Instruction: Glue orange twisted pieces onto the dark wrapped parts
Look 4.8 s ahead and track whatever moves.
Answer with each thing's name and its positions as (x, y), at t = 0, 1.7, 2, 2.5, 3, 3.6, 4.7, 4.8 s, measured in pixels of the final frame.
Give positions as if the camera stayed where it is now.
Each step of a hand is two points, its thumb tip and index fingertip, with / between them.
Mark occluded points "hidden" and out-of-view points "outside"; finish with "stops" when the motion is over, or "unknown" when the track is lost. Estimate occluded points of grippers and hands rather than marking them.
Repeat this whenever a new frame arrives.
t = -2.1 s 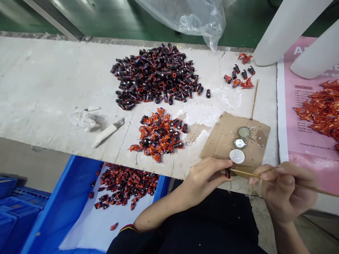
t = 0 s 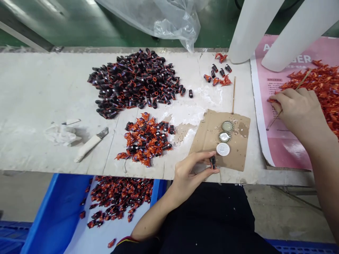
long wooden glue stick: (289, 100) (250, 195) (248, 194) (248, 195) (252, 195) (258, 203) stops
dark wrapped part: (213, 162) hidden (227, 180) (224, 178) (226, 186) (224, 188) (222, 190) (222, 191)
orange twisted piece: hidden (231, 175) (227, 185) (223, 182) (223, 190) (220, 190) (220, 194) (219, 195)
right hand: (267, 101)/(273, 101) (225, 181)/(218, 178) (225, 186)/(219, 182) (225, 182)/(217, 175) (225, 185)/(219, 184) (222, 185)/(223, 193) (221, 190)/(223, 197) (220, 192)/(223, 199)

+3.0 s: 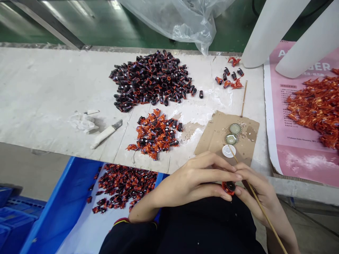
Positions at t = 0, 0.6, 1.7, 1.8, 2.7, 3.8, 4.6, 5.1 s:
long wooden glue stick: (256, 198) (263, 207) (265, 207) (264, 207) (261, 205) (259, 203) (258, 200) (254, 195)
dark wrapped part: (230, 186) (227, 188) (226, 190) (225, 190) (230, 193) (229, 185) (229, 178) (229, 186)
orange twisted piece: (227, 190) (224, 190) (223, 194) (223, 194) (233, 196) (232, 189) (235, 182) (234, 187)
left hand: (231, 201)/(243, 182) (228, 201)/(241, 192) (225, 203)/(236, 190) (224, 205)/(234, 191) (236, 211)/(233, 191) (239, 202)/(237, 185) (247, 203)/(244, 182) (246, 206)/(241, 183)
right hand: (229, 185)/(223, 183) (226, 186)/(226, 193) (225, 189)/(226, 197) (224, 191)/(226, 199) (231, 202)/(229, 198) (228, 193)/(228, 189) (230, 185)/(231, 184) (229, 186)/(224, 183)

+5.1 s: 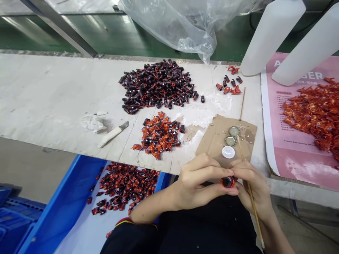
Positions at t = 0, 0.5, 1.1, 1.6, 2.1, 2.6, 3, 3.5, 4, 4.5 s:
long wooden glue stick: (250, 190) (248, 187) (269, 174) (267, 173) (270, 171) (274, 170) (284, 161) (276, 162) (273, 161) (271, 160)
dark wrapped part: (227, 181) (229, 181) (147, 127) hidden hidden hidden hidden hidden hidden hidden
orange twisted piece: (231, 183) (232, 182) (150, 125) hidden hidden hidden hidden hidden hidden hidden
dark wrapped part: hidden hidden hidden (158, 102) (166, 124) (204, 156) (221, 161) stops
left hand: (242, 197)/(237, 177) (244, 199)/(232, 176) (151, 129)/(154, 122) (160, 107)/(162, 105) (169, 126)/(170, 120) (211, 165)/(209, 152) (228, 174)/(223, 154) stops
right hand: (227, 183)/(223, 179) (227, 181)/(220, 172) (256, 158)/(250, 146) (256, 158)/(247, 147) unknown

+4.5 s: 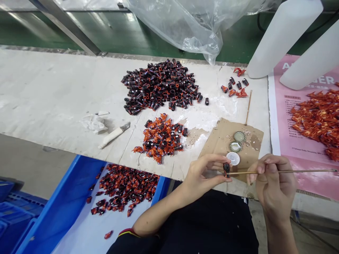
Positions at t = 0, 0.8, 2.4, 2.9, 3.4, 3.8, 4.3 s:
long wooden glue stick: (282, 171) (284, 172) hidden hidden outside outside (335, 162)
dark wrapped part: (226, 169) (226, 169) (224, 164) (222, 161) (218, 156) (220, 158) (224, 162)
left hand: (233, 185)/(228, 162) (232, 183)/(229, 162) (225, 171)/(222, 157) (226, 166)/(217, 151) (224, 163)/(215, 151) (225, 166)/(217, 154) (230, 169)/(222, 158)

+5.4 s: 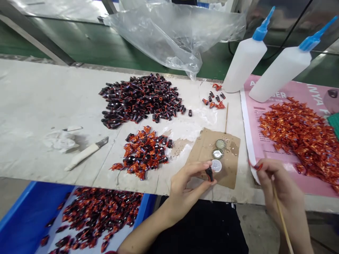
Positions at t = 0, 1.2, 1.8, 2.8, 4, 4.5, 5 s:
long wooden glue stick: (279, 208) (245, 212) (241, 210) (240, 194) hidden (261, 158) (262, 173)
dark wrapped part: (209, 173) (222, 181) (219, 182) (209, 179) (130, 152) hidden hidden
orange twisted piece: (256, 167) (224, 184) (223, 182) (214, 180) (132, 154) hidden hidden
left hand: (212, 182)/(211, 166) (226, 190)/(231, 173) (224, 189)/(224, 195) (221, 191)/(204, 180) (132, 155)/(134, 146) (157, 121)/(159, 120) (168, 161)/(177, 161)
right hand: (258, 170)/(256, 173) (225, 184)/(224, 186) (222, 185)/(222, 185) (218, 183)/(217, 173) unknown

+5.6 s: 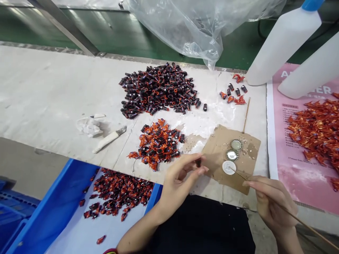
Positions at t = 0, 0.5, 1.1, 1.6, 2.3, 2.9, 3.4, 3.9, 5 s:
long wooden glue stick: (283, 207) (285, 180) (274, 180) (269, 179) (267, 180) (267, 181) outside (328, 172) (266, 230)
dark wrapped part: (199, 162) (218, 173) (218, 176) (218, 175) (218, 173) (217, 173) (217, 173) (218, 173) (237, 189)
left hand: (201, 169)/(203, 157) (224, 183)/(224, 164) (224, 184)/(226, 168) (224, 184)/(225, 167) (222, 183)/(224, 166) (222, 182)/(223, 166) (223, 180)/(223, 168) (223, 181)/(224, 169) (244, 198)/(249, 189)
right hand: (255, 188)/(248, 186) (284, 172)/(282, 172) (261, 173)/(258, 174) (258, 173)/(254, 174) (257, 174)/(252, 175) (261, 176)/(257, 176) outside (310, 158)/(313, 164) (240, 194)/(239, 198)

